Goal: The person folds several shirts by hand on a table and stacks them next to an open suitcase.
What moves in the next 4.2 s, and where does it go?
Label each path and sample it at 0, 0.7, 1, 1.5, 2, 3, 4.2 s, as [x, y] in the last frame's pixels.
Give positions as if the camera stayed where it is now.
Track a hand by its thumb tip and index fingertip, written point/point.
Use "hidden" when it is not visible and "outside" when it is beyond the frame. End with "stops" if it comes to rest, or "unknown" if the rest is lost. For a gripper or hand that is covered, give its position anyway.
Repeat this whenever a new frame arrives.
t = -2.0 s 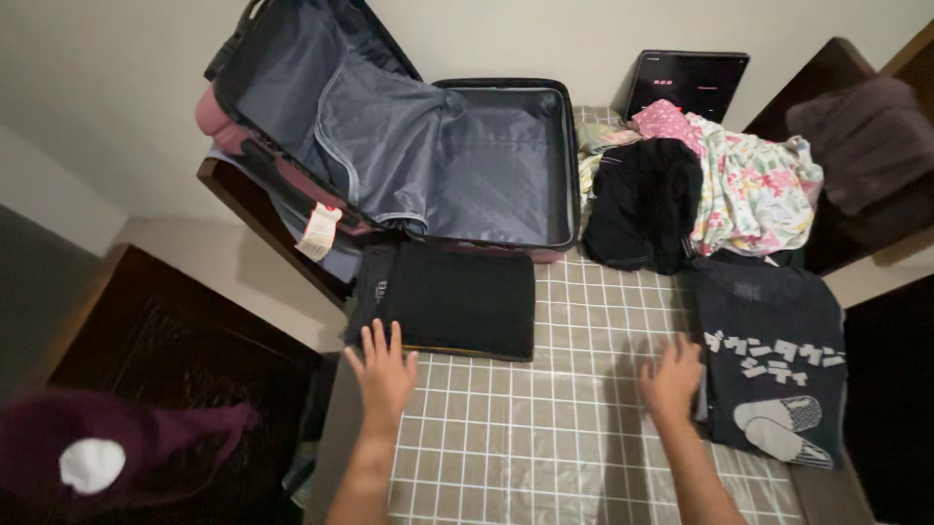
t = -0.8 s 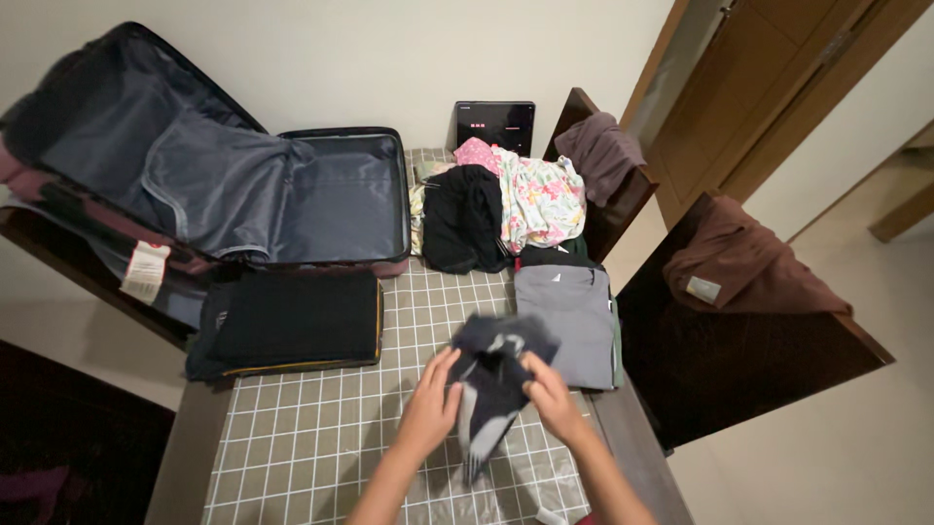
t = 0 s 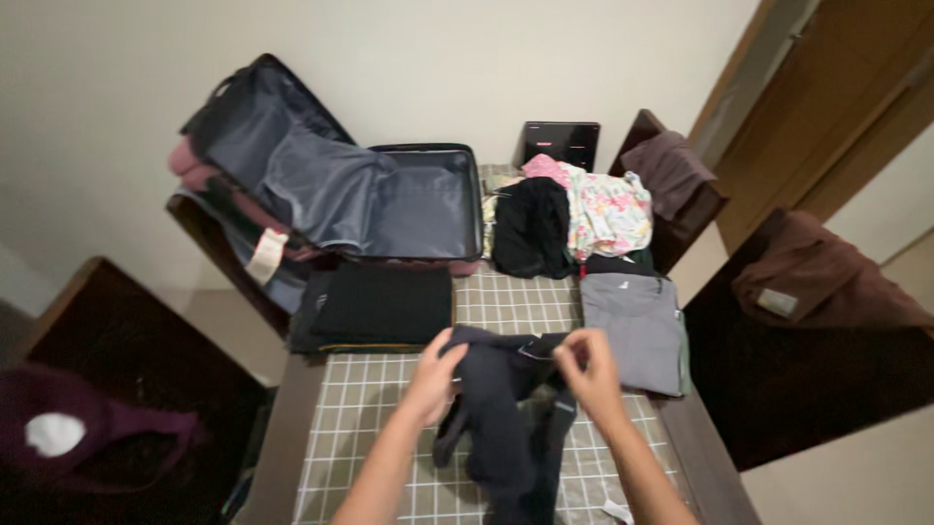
dark navy printed T-shirt: [504, 408] [495, 462] [498, 466] [486, 437] [464, 465] [396, 385] [471, 413]
left hand: [461, 349]/[462, 331] [485, 385]/[486, 384] [475, 381]/[475, 394] [433, 402]/[430, 395] [467, 418]/[471, 400] [298, 341]/[285, 332] [361, 429]/[329, 409]
right hand: [555, 351]/[564, 346] [485, 407]/[488, 404] [484, 403]/[489, 403] [555, 403]/[545, 391] [463, 406]/[453, 388] [640, 356]/[633, 337] [584, 432]/[610, 411]

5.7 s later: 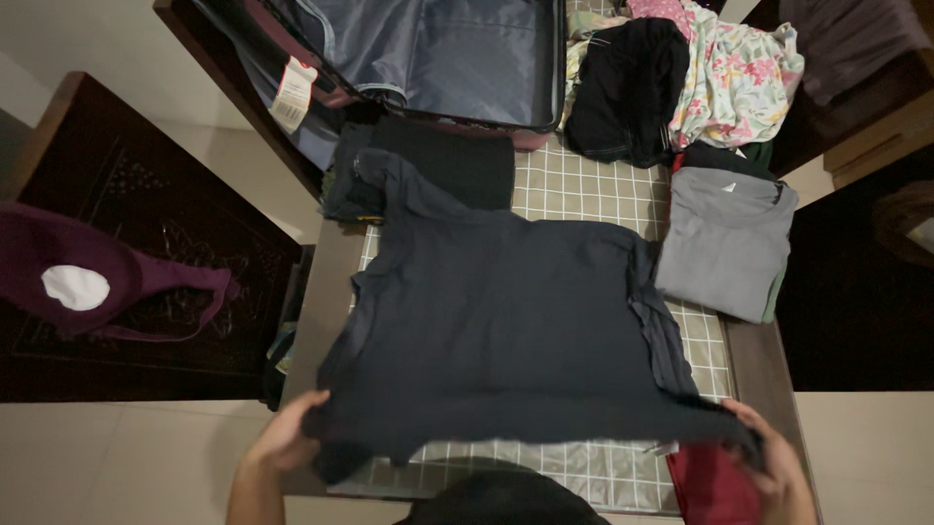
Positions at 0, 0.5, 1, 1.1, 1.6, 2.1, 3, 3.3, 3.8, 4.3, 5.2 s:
dark navy printed T-shirt: [511, 328] [530, 265] [529, 323] [522, 329] [516, 349] [516, 291] [515, 307] [516, 310] [515, 320] stops
left hand: [323, 394]/[337, 403] [272, 265]/[291, 247] [245, 351]/[265, 338] [272, 369]/[293, 364] [314, 453]/[325, 466] [324, 299]/[341, 294] [307, 342]/[301, 343] [322, 362]/[304, 358] [316, 361]/[316, 368] [315, 377]/[306, 377] [315, 374]/[300, 376]
right hand: [736, 407]/[715, 391] [838, 315]/[834, 307] [833, 401]/[821, 406] [784, 411]/[765, 414] [736, 458]/[719, 465] [717, 334]/[710, 314] [704, 366]/[708, 365] [686, 377]/[708, 372] [697, 395]/[701, 393] [694, 396]/[715, 392] [689, 414]/[706, 402]

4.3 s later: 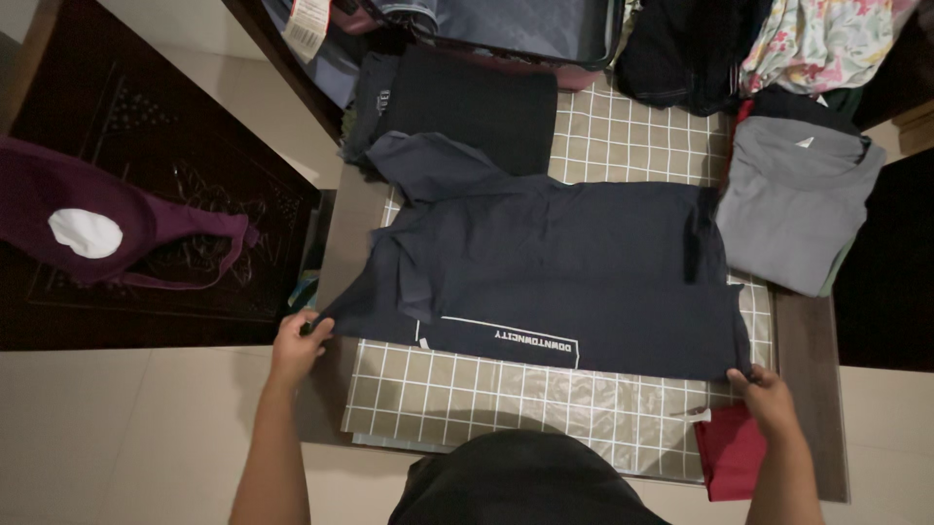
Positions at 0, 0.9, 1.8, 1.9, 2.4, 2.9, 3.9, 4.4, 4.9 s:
dark navy printed T-shirt: [543, 277] [539, 275] [544, 281] [544, 283] [538, 269] [545, 272] [525, 270] [532, 267] [519, 286]
left hand: [330, 321]/[322, 320] [331, 318]/[316, 319] [335, 322]/[318, 319] [338, 323]/[322, 318] [431, 321]/[397, 283] [395, 303]/[389, 293] [376, 312]/[362, 312] [378, 286]/[372, 243] [372, 247]/[360, 238]
right hand: [725, 366]/[747, 362] [716, 383]/[736, 372] [715, 371]/[741, 365] [714, 369]/[742, 363] [619, 341]/[644, 311] [674, 325]/[692, 301] [436, 321]/[431, 312] [457, 330]/[442, 319] [610, 250]/[614, 231]

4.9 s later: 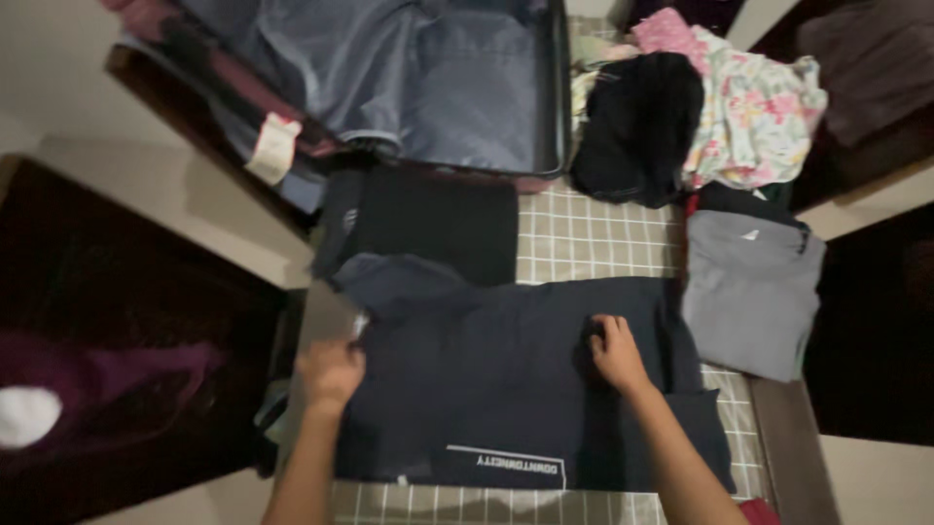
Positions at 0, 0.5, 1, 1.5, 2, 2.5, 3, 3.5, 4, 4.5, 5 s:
dark navy printed T-shirt: [511, 379] [513, 375] [507, 378] [515, 391] [520, 414] [516, 395] [520, 400] [515, 401] [505, 403] [494, 411] [498, 414]
left hand: [356, 353]/[344, 344] [406, 300]/[375, 286] [353, 278]/[358, 277] [357, 324]/[376, 312] [352, 385]/[366, 364] [325, 440]/[299, 435] [326, 438]/[304, 435] [326, 441]/[292, 431] [530, 427]/[539, 407] [572, 414]/[579, 393] [583, 415]/[583, 403]
right hand: [596, 335]/[598, 317] [628, 303]/[629, 270] [665, 305]/[669, 293] [698, 357]/[708, 352] [713, 396]/[714, 385] [706, 441]/[734, 430] [710, 451]/[739, 443] [711, 448]/[741, 436] [693, 353]/[702, 361] [678, 366]/[697, 366] [679, 376]/[694, 367]

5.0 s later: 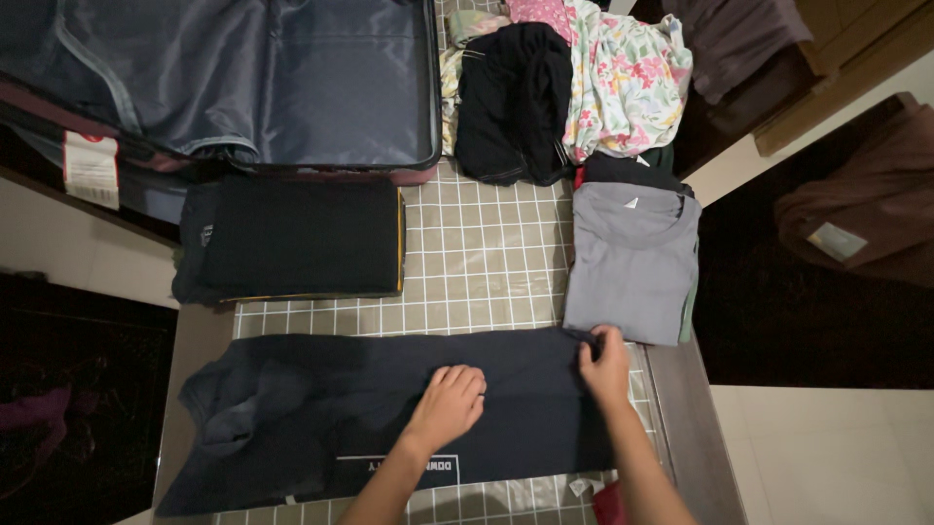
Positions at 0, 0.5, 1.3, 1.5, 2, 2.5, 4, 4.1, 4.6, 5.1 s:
dark navy printed T-shirt: [401, 408] [402, 406] [414, 413] [416, 403] [411, 403] [411, 414] [398, 424] [402, 424] [384, 424] [386, 430]
left hand: [481, 398]/[480, 386] [454, 394]/[470, 375] [435, 366]/[434, 354] [418, 352]/[423, 342] [264, 373]/[269, 350] [277, 422]/[285, 395] [242, 367]/[204, 372] [249, 360]/[212, 362] [232, 381]/[237, 362] [340, 454]/[341, 428]
right hand: [584, 343]/[596, 333] [631, 308]/[637, 336] [558, 351]/[546, 328] [583, 333]/[566, 306] [601, 349]/[590, 315] [620, 402]/[600, 363] [580, 346]/[573, 328] [580, 346]/[574, 329] [583, 347]/[590, 338] [538, 439]/[537, 415]

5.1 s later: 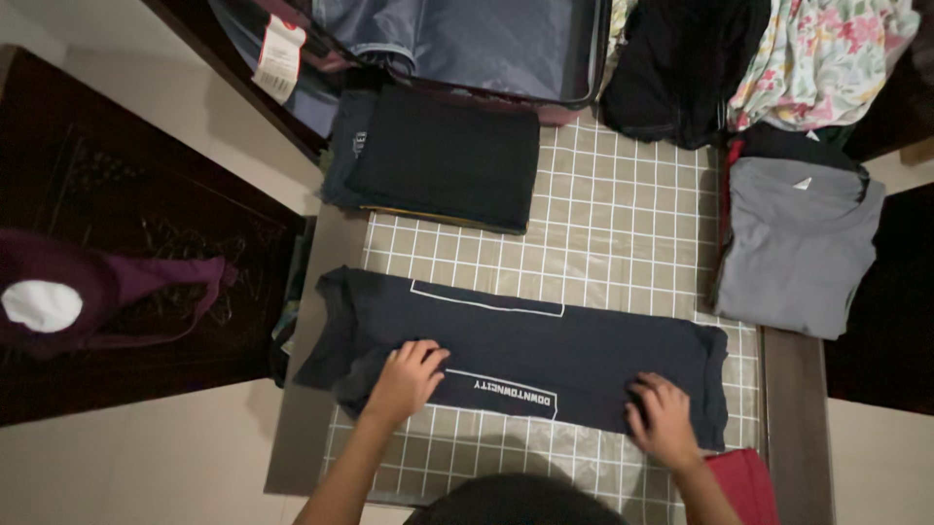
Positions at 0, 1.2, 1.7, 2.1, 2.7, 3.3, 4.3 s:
dark navy printed T-shirt: [518, 362] [518, 376] [535, 346] [535, 346] [529, 358] [506, 358] [501, 362]
left hand: [441, 379]/[445, 355] [468, 346]/[470, 328] [519, 374]/[534, 329] [539, 414]/[548, 389] [552, 409]/[549, 400] [554, 396]/[569, 353] [377, 302]/[355, 278]
right hand: [627, 410]/[632, 387] [663, 405]/[657, 378] [680, 344]/[696, 319] [663, 388]/[666, 377] [675, 428]/[666, 413] [686, 341]/[691, 336] [520, 358]/[528, 317]

